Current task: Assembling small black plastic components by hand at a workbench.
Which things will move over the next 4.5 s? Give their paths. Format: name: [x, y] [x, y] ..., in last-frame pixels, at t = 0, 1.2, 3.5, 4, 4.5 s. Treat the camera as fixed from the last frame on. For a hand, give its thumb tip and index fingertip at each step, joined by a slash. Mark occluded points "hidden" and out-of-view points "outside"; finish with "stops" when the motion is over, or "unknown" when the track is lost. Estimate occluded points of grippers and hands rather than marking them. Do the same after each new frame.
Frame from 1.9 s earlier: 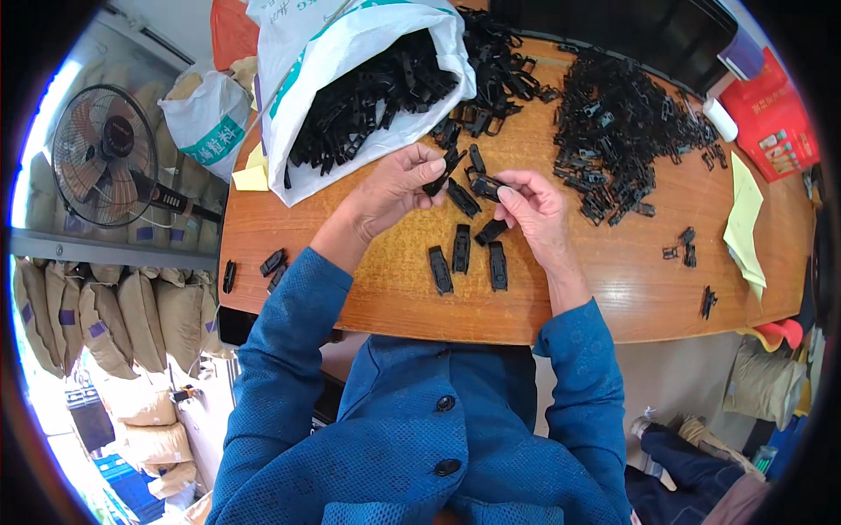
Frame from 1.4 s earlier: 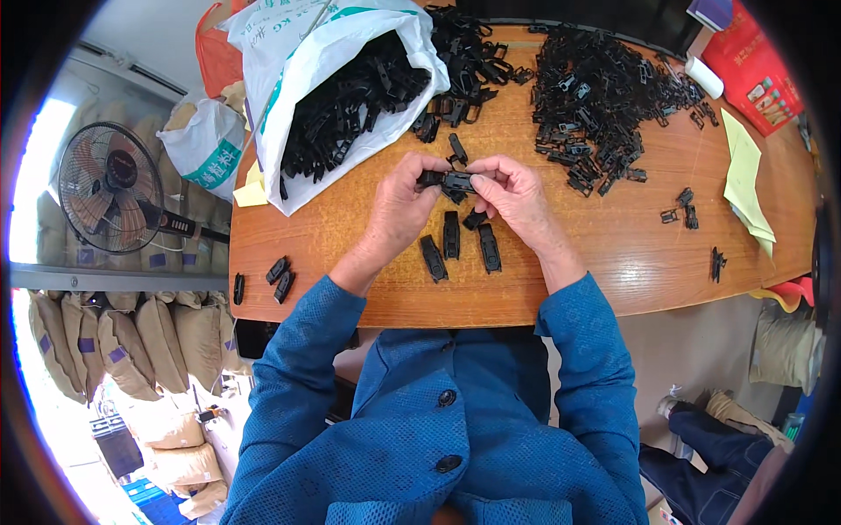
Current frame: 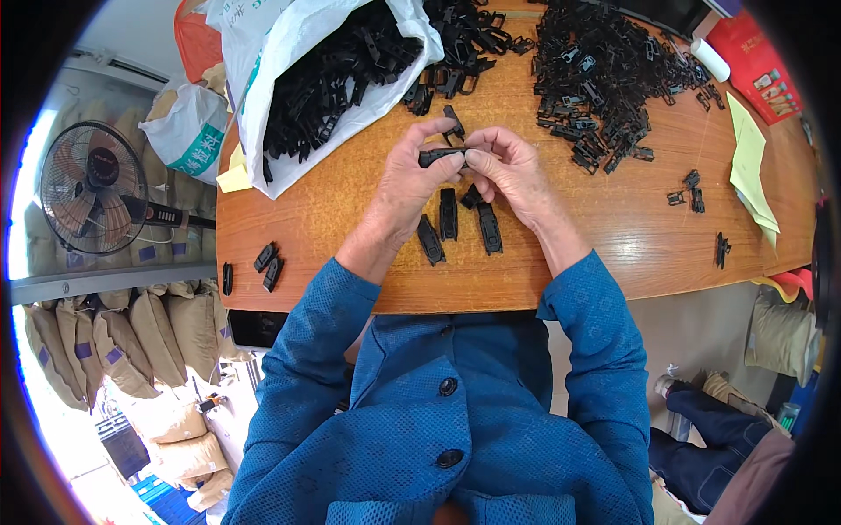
black plastic buckle clip: [444, 156] hidden [362, 248] stops
black plastic buckle clip: hidden [456, 144] [459, 207] [458, 199] [464, 205]
left hand: [463, 159]/[452, 127] [384, 196]/[384, 184] [463, 201]/[457, 195] [340, 142]/[327, 132] [351, 129]/[343, 119]
right hand: [469, 152]/[465, 143] [434, 193]/[431, 173] [474, 219]/[465, 197] [471, 208]/[467, 190] [473, 209]/[471, 192]

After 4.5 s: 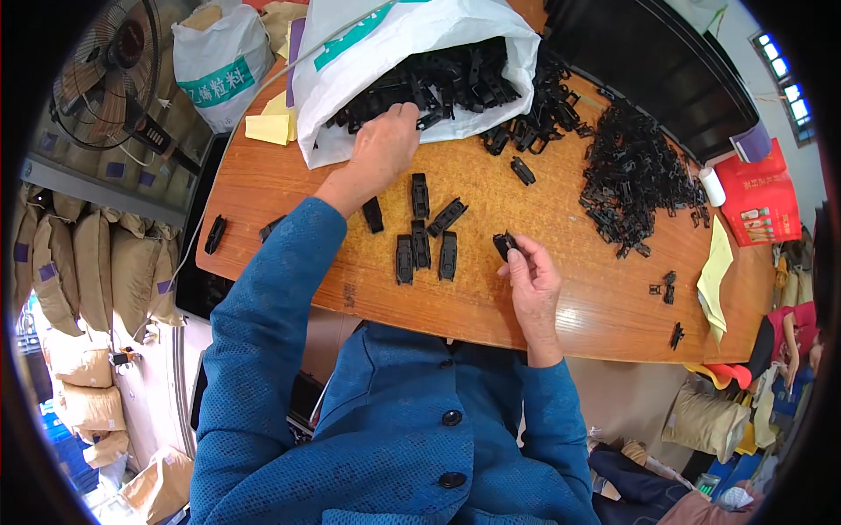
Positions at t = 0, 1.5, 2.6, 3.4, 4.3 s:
black plastic buckle clip: [506, 245] [504, 249] [516, 276] stops
black plastic buckle clip: [522, 171] [522, 171] [520, 174] [550, 246] [539, 237]
left hand: [418, 132]/[414, 119] [512, 261]/[500, 249] [508, 167]/[520, 154] [549, 258]/[558, 236] [533, 247]/[541, 231]
right hand: [512, 251]/[512, 236] [519, 265]/[518, 250] [609, 245]/[613, 240] [565, 248]/[569, 245] [554, 244]/[552, 237]

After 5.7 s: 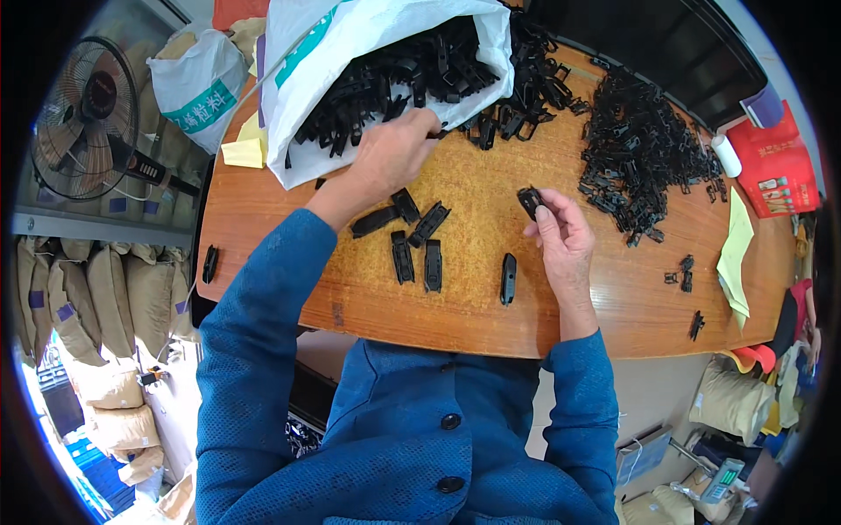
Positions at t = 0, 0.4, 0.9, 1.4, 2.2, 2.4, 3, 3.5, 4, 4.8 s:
black plastic buckle clip: [531, 202] [499, 237] [504, 246] [506, 237] hidden hidden hidden [528, 226] stops
left hand: [427, 141]/[431, 134] [493, 193]/[496, 205] [513, 220]/[504, 231] [527, 248]/[522, 212] [564, 220]/[563, 201] [589, 204]/[589, 185] [576, 205]/[586, 198] [567, 201]/[579, 193] [583, 188]/[586, 171] [467, 136]/[460, 127]
right hand: [536, 212]/[537, 191] [513, 247]/[512, 228] [520, 256]/[518, 245] [534, 248]/[530, 234] [604, 213]/[613, 202] [594, 210]/[603, 203] [589, 218]/[600, 198] [576, 226]/[588, 198] [588, 214]/[604, 193] [587, 225]/[586, 220]

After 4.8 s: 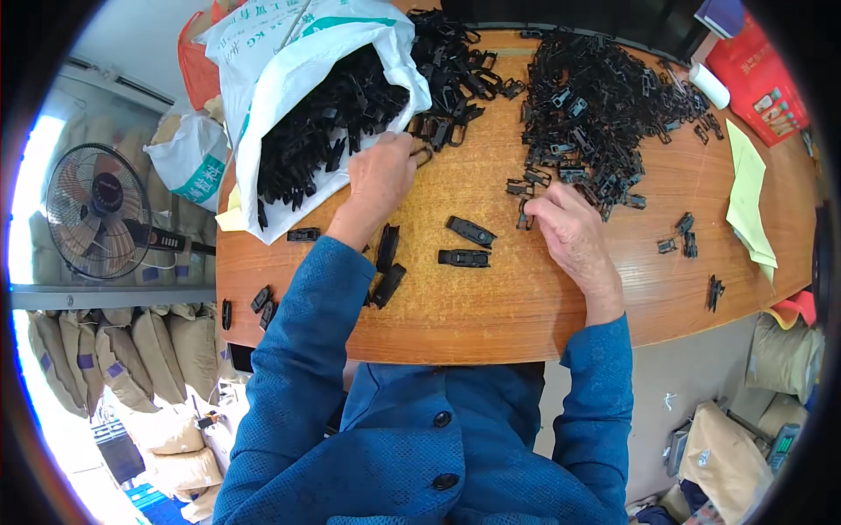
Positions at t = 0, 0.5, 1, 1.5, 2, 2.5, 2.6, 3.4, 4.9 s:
black plastic buckle clip: [419, 155] [432, 195] [450, 217] [457, 248] [461, 232] [484, 216] [481, 215] [414, 252] [436, 259]
small black plastic insert: [524, 215] [530, 226] [505, 226] hidden hidden hidden hidden hidden hidden
left hand: [410, 158]/[401, 152] [425, 203]/[417, 183] [442, 232]/[436, 212] [452, 262]/[450, 241] [451, 237]/[448, 223] [361, 139]/[352, 130] [353, 143]/[345, 134] [402, 266]/[395, 215] [400, 164]/[404, 152]
right hand: [546, 214]/[540, 210] [546, 223]/[541, 212] [519, 240]/[515, 230] [469, 258]/[460, 252] [469, 245]/[459, 229] [481, 227]/[480, 210] [481, 226]/[481, 208] [424, 255]/[420, 245] [536, 198]/[535, 189]

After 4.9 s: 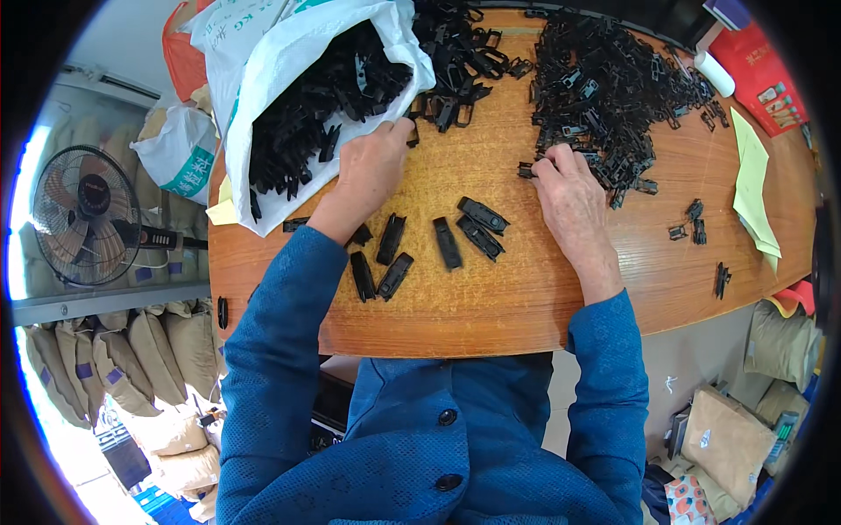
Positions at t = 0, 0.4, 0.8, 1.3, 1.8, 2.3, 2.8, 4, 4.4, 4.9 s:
black plastic buckle clip: [411, 133] [420, 169] [399, 190] [410, 208] [433, 237] [427, 204] [467, 163] [428, 255] [427, 242] [439, 219]
small black plastic insert: [527, 171] [527, 158] [511, 175] [458, 206] hidden hidden hidden hidden hidden hidden
left hand: [402, 146]/[406, 133] [413, 167]/[416, 162] [416, 188]/[407, 165] [433, 190]/[429, 169] [470, 220]/[468, 199] [463, 182]/[457, 179] [372, 155]/[359, 146] [436, 221]/[440, 212] [452, 220]/[442, 182] [463, 214]/[461, 201]
right hand: [546, 180]/[545, 171] [539, 170]/[543, 165] [519, 189]/[523, 186] [472, 222]/[473, 217] [484, 218]/[484, 212] [476, 203]/[470, 179] [503, 181]/[498, 159] [463, 228]/[457, 218] [468, 215]/[461, 201] [522, 195]/[531, 174]

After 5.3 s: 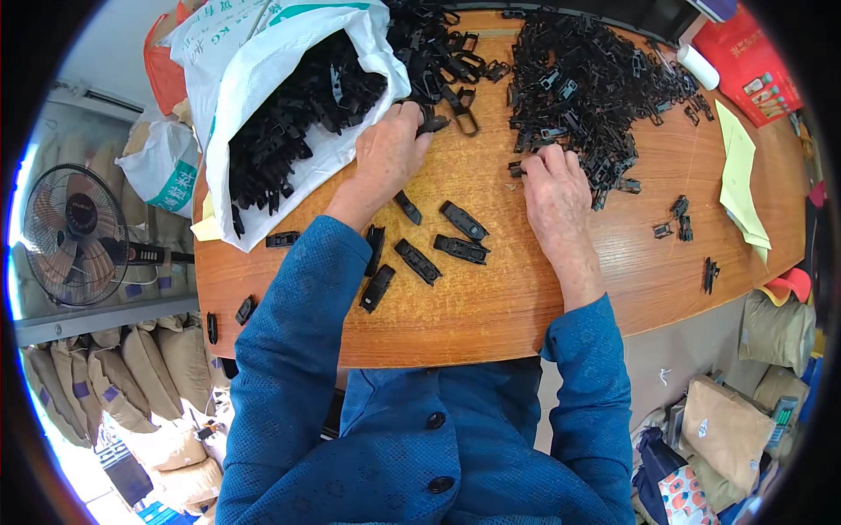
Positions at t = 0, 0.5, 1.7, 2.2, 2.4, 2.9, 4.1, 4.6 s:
black plastic buckle clip: [428, 125] [414, 140] [436, 214] [451, 197] [472, 179] [465, 185] [419, 243] [422, 234]
black plastic buckle frame: hidden [435, 141] [450, 160] stops
small black plastic insert: [516, 169] [503, 158] hidden hidden hidden hidden hidden hidden
left hand: [425, 136]/[414, 123] [412, 145]/[411, 137] [452, 227]/[465, 215] [404, 183]/[412, 157] [322, 132]/[325, 117] [329, 133]/[321, 117] [404, 251]/[409, 237] [409, 243]/[416, 221]
right hand: [535, 177]/[533, 164] [511, 170]/[513, 163] [453, 223]/[447, 217] [468, 207]/[459, 186] [480, 188]/[475, 169] [473, 193]/[469, 173] [438, 247]/[433, 235] [440, 240]/[437, 229]

